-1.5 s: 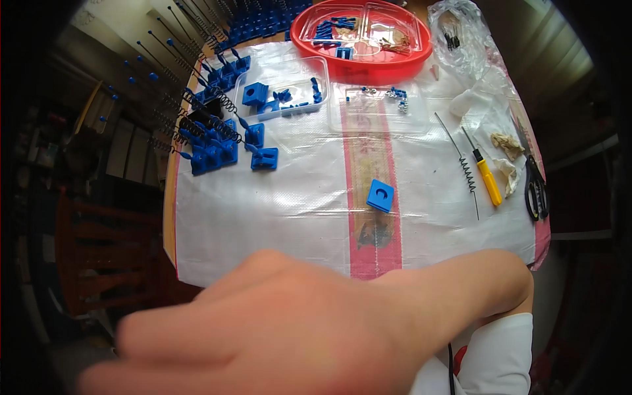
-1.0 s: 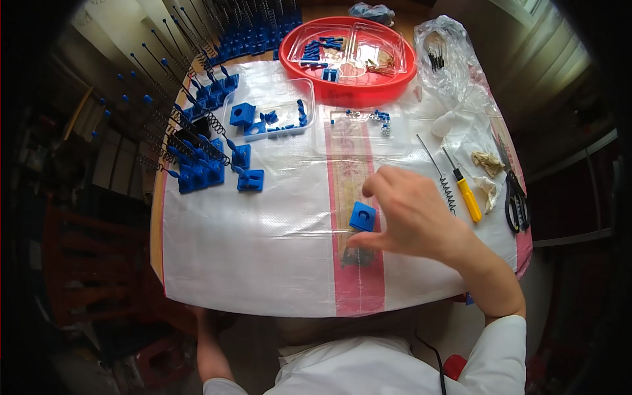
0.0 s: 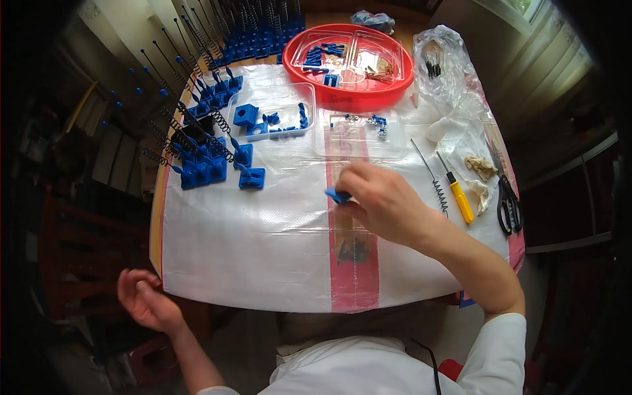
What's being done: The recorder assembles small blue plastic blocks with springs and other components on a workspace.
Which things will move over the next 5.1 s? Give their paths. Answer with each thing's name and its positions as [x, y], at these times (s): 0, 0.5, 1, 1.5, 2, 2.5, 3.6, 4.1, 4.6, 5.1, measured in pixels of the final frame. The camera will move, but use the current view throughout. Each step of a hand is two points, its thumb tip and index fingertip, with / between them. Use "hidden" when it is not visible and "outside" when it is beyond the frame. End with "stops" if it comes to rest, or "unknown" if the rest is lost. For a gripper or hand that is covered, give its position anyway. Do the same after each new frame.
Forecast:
blue block with round hole: [339, 196] [324, 173] [320, 172] [317, 173] [317, 171] [304, 168] [298, 173] stops
blue slotted block: [331, 80] [331, 80] [331, 80] [331, 80] [331, 80] [331, 80] [345, 76] [337, 181] [357, 235] [357, 236]
left hand: [141, 286]/[127, 270] [294, 147]/[299, 169] [324, 180]/[321, 143] [315, 193]/[314, 134] [320, 188]/[316, 134] [304, 189]/[317, 167] [321, 177]/[323, 139] [335, 175]/[333, 169] [361, 236]/[367, 223] [361, 236]/[366, 225]
right hand: [346, 207]/[344, 190] [333, 195]/[332, 160] [334, 187]/[327, 156] [347, 178]/[333, 147] [349, 170]/[345, 139] [358, 100]/[359, 89] [352, 77]/[355, 62] [344, 167]/[339, 176] [271, 124]/[272, 120] [264, 131]/[265, 122]

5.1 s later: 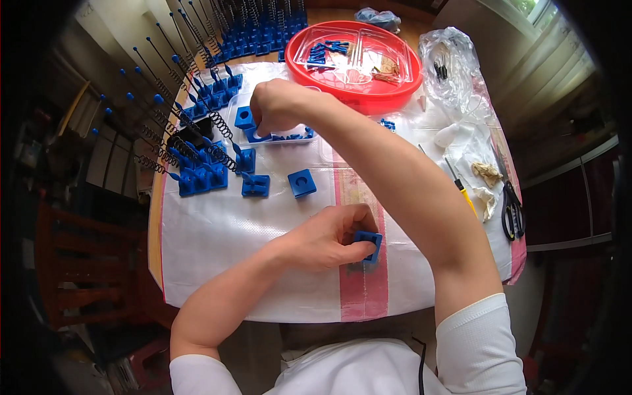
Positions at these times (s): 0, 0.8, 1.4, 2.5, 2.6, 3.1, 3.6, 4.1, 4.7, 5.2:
blue slotted block: [366, 247] [335, 187] [346, 196] hidden hidden hidden [341, 197] [341, 197] hidden hidden
flat blue square plate with hole: [257, 135] [377, 168] [393, 169] [371, 181] [376, 182] [378, 185] [305, 151] [362, 188] [346, 160] [343, 166]
white glue bottle: [445, 135] [445, 135] [445, 135] [445, 135] [445, 135] [448, 132] [445, 117] [433, 148] [428, 182] [438, 192]
left hand: [371, 248]/[376, 236] [331, 175]/[346, 170] [351, 190]/[352, 177] [348, 179]/[357, 178] [354, 176]/[364, 177] [353, 172]/[363, 178] [280, 141]/[290, 148] [351, 188]/[352, 188] [327, 162]/[334, 164] [323, 167]/[330, 172]
right hand: [265, 134]/[265, 124] [378, 176]/[373, 156] [388, 176]/[387, 159] [441, 145]/[462, 147] [459, 146]/[479, 142] [440, 138]/[450, 140] [442, 125]/[438, 135] [429, 159]/[425, 161] [426, 190]/[427, 189] [437, 201]/[443, 202]

